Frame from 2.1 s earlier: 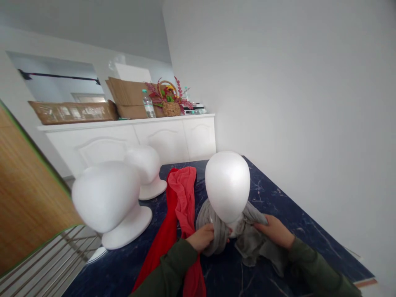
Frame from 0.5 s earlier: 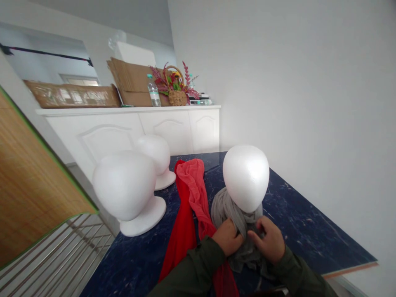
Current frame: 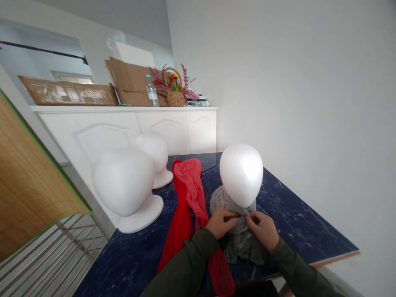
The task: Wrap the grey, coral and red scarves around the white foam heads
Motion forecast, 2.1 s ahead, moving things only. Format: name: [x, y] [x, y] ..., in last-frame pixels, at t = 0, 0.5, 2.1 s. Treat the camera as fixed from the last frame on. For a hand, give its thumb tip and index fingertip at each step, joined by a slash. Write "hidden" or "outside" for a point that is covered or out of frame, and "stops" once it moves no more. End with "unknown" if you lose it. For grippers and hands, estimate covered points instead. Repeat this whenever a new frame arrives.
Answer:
grey scarf: [238, 227] [231, 213] hidden
left hand: [237, 220]/[239, 217] [211, 196]/[209, 191] [223, 210]/[225, 202]
right hand: [247, 217]/[249, 222] [260, 202]/[261, 203] unknown

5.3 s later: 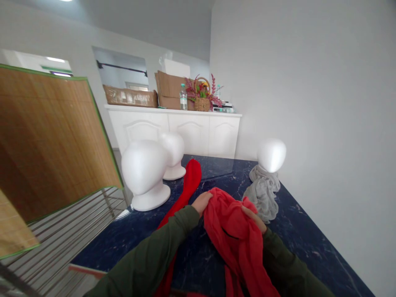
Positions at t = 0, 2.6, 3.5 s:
coral scarf: [235, 231] [211, 253] [173, 224]
right hand: [243, 206]/[233, 206] [212, 273]/[208, 227] outside/[167, 294]

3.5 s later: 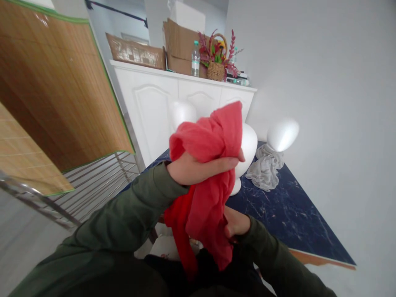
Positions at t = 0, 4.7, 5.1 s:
coral scarf: [209, 169] [293, 182] [286, 179]
white foam head: [246, 151] [304, 159] [299, 156]
left hand: [238, 161]/[243, 158] [225, 183]/[226, 181] [225, 187]/[227, 183]
right hand: [232, 239]/[197, 217] [304, 187]/[302, 187] [295, 183]/[295, 183]

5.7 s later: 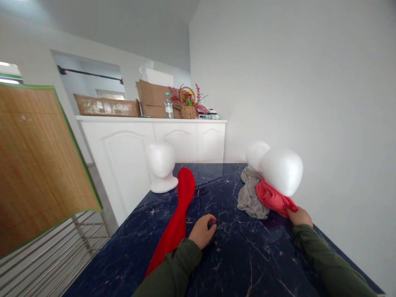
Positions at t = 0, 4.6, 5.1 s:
coral scarf: [274, 199] hidden [280, 207]
red scarf: [176, 224] [246, 276] [233, 136]
left hand: [213, 225]/[216, 221] outside [92, 145]/[84, 144]
right hand: [285, 206]/[289, 210] [248, 214]/[244, 221] [250, 128]/[249, 134]

